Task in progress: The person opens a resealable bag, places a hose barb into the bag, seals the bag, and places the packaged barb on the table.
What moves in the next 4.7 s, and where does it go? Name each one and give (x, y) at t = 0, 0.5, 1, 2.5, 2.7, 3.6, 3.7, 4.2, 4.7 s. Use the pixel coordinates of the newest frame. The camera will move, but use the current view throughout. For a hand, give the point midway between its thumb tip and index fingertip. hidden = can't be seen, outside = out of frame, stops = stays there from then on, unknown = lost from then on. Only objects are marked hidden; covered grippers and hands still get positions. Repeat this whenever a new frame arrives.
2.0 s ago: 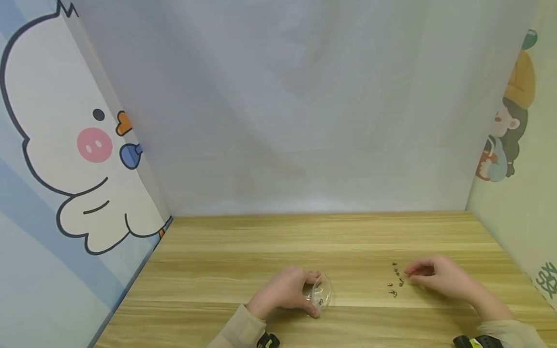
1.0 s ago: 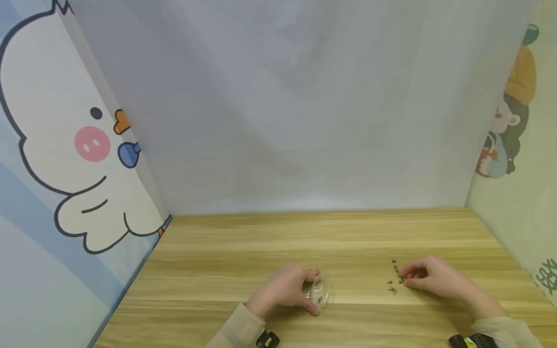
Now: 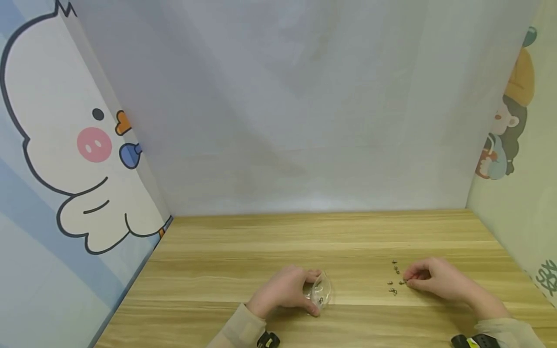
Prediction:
small dark screw: (405, 280) (406, 279) (400, 277) (332, 283) (326, 284) (320, 294) (320, 294) hidden hidden
right hand: (395, 276) (396, 275) (390, 273) (327, 280) (322, 282) (318, 282) (318, 281) (328, 279) (361, 275)

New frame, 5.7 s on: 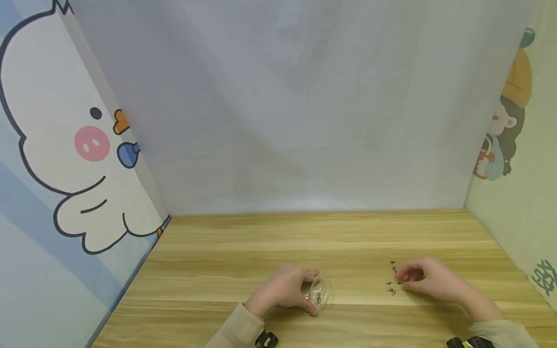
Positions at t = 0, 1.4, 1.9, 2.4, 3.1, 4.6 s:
small dark screw: (399, 282) (399, 282) (392, 281) (374, 281) (357, 283) (324, 286)
right hand: (388, 277) (387, 278) (381, 276) (365, 276) (350, 278) (319, 281)

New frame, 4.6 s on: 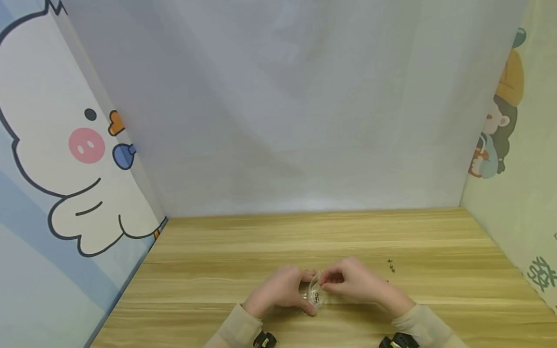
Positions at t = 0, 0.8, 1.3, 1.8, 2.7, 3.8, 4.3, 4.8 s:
right hand: (316, 281) (315, 278) (315, 279) (316, 278) (351, 265) (380, 285) stops

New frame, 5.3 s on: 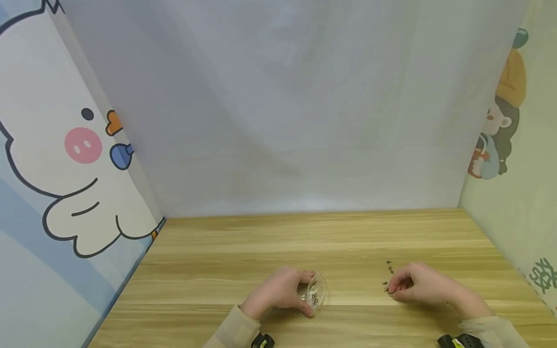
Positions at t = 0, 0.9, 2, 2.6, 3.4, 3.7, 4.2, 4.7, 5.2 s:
small dark screw: (390, 293) (388, 293) (346, 280) (322, 286) (319, 285) (317, 291) (317, 291) hidden hidden
right hand: (381, 289) (377, 288) (340, 275) (318, 282) (317, 281) (318, 280) (318, 280) (321, 278) (349, 272)

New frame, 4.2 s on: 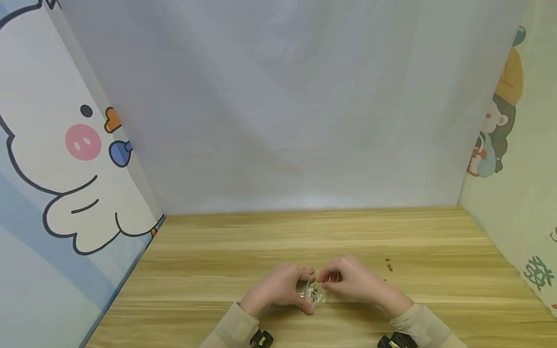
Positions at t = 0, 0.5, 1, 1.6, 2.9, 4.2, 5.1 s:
small dark screw: hidden hidden hidden (385, 287) (384, 288) (385, 290) (368, 289)
right hand: (316, 278) (319, 276) (347, 270) (374, 276) (375, 283) (376, 284) (359, 283)

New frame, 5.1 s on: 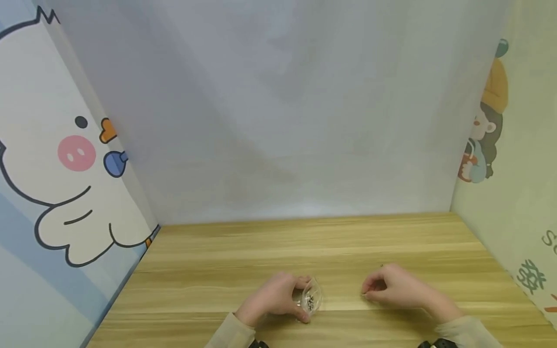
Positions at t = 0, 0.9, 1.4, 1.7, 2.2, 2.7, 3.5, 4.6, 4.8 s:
small dark screw: (364, 295) (327, 293) (319, 289) (318, 288) hidden hidden hidden hidden hidden
right hand: (355, 289) (321, 288) (314, 285) (312, 283) (313, 280) (314, 280) (322, 277) (369, 283) (369, 283)

